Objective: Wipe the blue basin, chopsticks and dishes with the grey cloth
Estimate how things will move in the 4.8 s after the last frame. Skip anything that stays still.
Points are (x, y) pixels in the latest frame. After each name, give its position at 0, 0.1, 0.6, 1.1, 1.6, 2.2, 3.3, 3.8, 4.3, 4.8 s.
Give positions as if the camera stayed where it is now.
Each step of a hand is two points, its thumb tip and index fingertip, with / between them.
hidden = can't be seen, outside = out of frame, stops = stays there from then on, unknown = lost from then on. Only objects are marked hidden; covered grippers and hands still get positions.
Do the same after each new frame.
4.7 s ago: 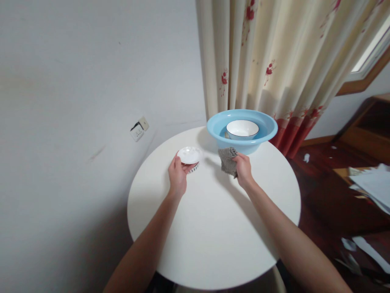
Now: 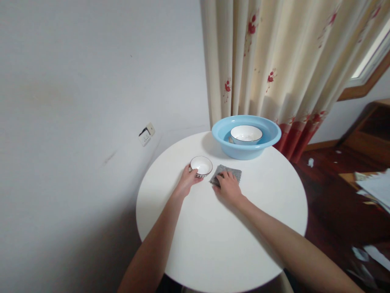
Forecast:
small white bowl with blue stripes: (201, 167) (201, 167) (209, 170) (208, 167) (212, 168) (212, 167) (212, 165) (211, 164) (211, 166) (213, 163)
grey cloth: (227, 175) (227, 175) (228, 171) (220, 167) (215, 168) (220, 171) (218, 169) (219, 169) (216, 173) (221, 173)
left hand: (198, 170)/(196, 164) (198, 170)/(196, 164) (207, 172)/(204, 165) (209, 173)/(206, 162) (209, 170)/(206, 163) (212, 172)/(204, 160) (212, 169)/(206, 159) (211, 169)/(204, 159) (208, 169)/(203, 160) (210, 168)/(208, 157)
right hand: (215, 185)/(217, 180) (217, 183)/(217, 181) (224, 165)/(222, 165) (212, 180)/(211, 172) (223, 175)/(217, 161) (215, 181)/(209, 178) (213, 189)/(207, 172) (215, 183)/(210, 172) (213, 186)/(205, 175) (212, 176)/(211, 175)

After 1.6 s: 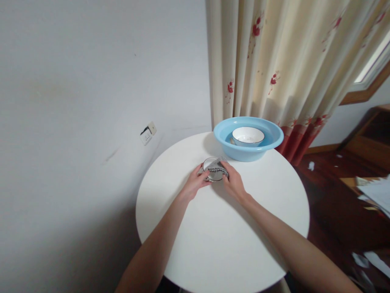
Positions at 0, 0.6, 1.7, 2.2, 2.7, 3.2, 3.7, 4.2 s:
grey cloth: (218, 169) (222, 172) (220, 170) (221, 170) (218, 174) (223, 174) (215, 178) (220, 178)
left hand: (211, 171)/(208, 164) (214, 173)/(206, 161) (214, 170)/(208, 160) (213, 170)/(206, 159) (211, 170)/(205, 160) (213, 169)/(210, 158) (201, 163)/(215, 170) (205, 164)/(210, 162)
right hand: (225, 176)/(220, 162) (217, 182)/(211, 179) (215, 191)/(209, 173) (217, 184)/(212, 173) (215, 188)/(207, 176) (214, 177)/(213, 176) (217, 187)/(209, 185) (212, 184)/(210, 182)

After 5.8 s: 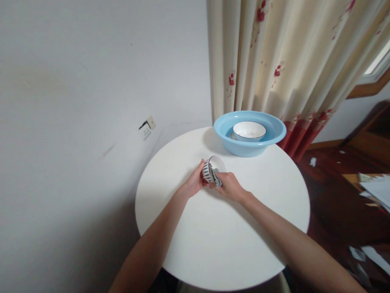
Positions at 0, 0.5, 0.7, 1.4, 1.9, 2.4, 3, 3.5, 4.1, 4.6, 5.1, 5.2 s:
small white bowl with blue stripes: (213, 168) (212, 165) (211, 168) (213, 165) (213, 166) (212, 166) (217, 169) (217, 170) (218, 170) (216, 172) (221, 170) (217, 173)
grey cloth: (216, 177) (222, 171) (217, 177) (223, 170) (220, 172) (225, 168) (234, 166) (236, 155) (228, 172) (221, 171) (231, 169) (223, 171)
left hand: (204, 160)/(215, 169) (209, 164)/(211, 157) (202, 159)/(213, 166) (207, 161)/(213, 160) (202, 159)/(215, 167) (216, 171)/(211, 156) (202, 161)/(211, 163) (208, 167)/(207, 168) (220, 171)/(217, 167) (219, 170)/(219, 170) (219, 171)/(218, 174) (220, 172)/(218, 174)
right hand: (211, 184)/(212, 186) (212, 178)/(211, 172) (211, 185)/(210, 183) (212, 179)/(210, 172) (216, 179)/(214, 179) (214, 173)/(214, 170) (226, 167)/(222, 160) (238, 154)/(235, 152) (230, 161)/(225, 153) (223, 166)/(216, 156) (233, 158)/(226, 152) (226, 164)/(220, 154)

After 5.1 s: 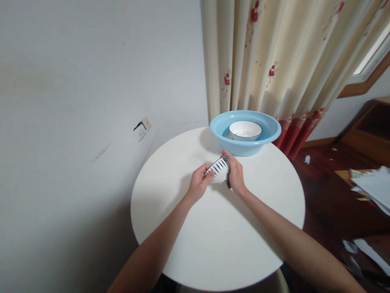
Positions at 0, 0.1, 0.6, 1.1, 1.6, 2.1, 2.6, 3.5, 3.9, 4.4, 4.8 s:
left hand: (216, 172)/(215, 174) (217, 172)/(215, 174) (214, 172)/(214, 176) (216, 173)/(218, 178) (219, 174)/(220, 173) (217, 176)/(217, 178) (219, 175)/(218, 176) (217, 175)/(217, 175) (215, 179)/(214, 177) (216, 173)/(216, 174) (210, 167)/(212, 165)
right hand: (229, 158)/(222, 152) (223, 164)/(216, 154) (230, 154)/(221, 154) (226, 162)/(218, 154) (232, 154)/(223, 154) (231, 156)/(222, 154) unknown

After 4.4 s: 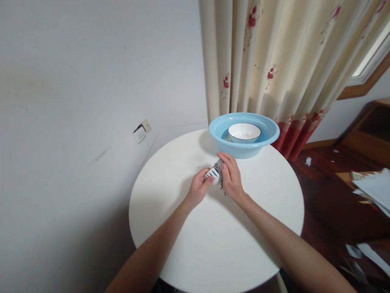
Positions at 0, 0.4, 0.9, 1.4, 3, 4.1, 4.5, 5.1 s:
small white bowl with blue stripes: (214, 174) (214, 167) (214, 163) (195, 158) (231, 160) (241, 138) (244, 132) (244, 132)
grey cloth: (220, 171) (227, 175) (222, 180) (226, 174) (248, 190) stops
left hand: (214, 176)/(214, 176) (207, 170)/(209, 167) (216, 175)/(214, 178) (199, 166)/(199, 167) (221, 184)/(221, 170) (205, 173)/(212, 165) (209, 176)/(216, 168) (216, 177)/(221, 172)
right hand: (226, 162)/(219, 154) (228, 156)/(221, 155) (224, 160)/(215, 164) (233, 162)/(226, 160) (245, 161)/(240, 162) unknown

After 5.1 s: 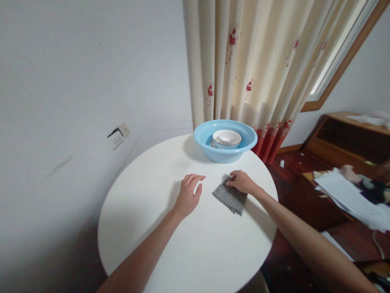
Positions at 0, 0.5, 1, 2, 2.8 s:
grey cloth: (231, 195) (227, 203) (236, 187) (248, 179) (248, 179)
left hand: (200, 184)/(206, 179) (220, 198)/(219, 195) (211, 189)/(211, 181) (193, 183)/(193, 174) (196, 186)/(197, 177)
right hand: (228, 184)/(229, 177) (227, 182)/(229, 180) (242, 178)/(243, 181) (214, 175)/(211, 171) (203, 184)/(203, 175)

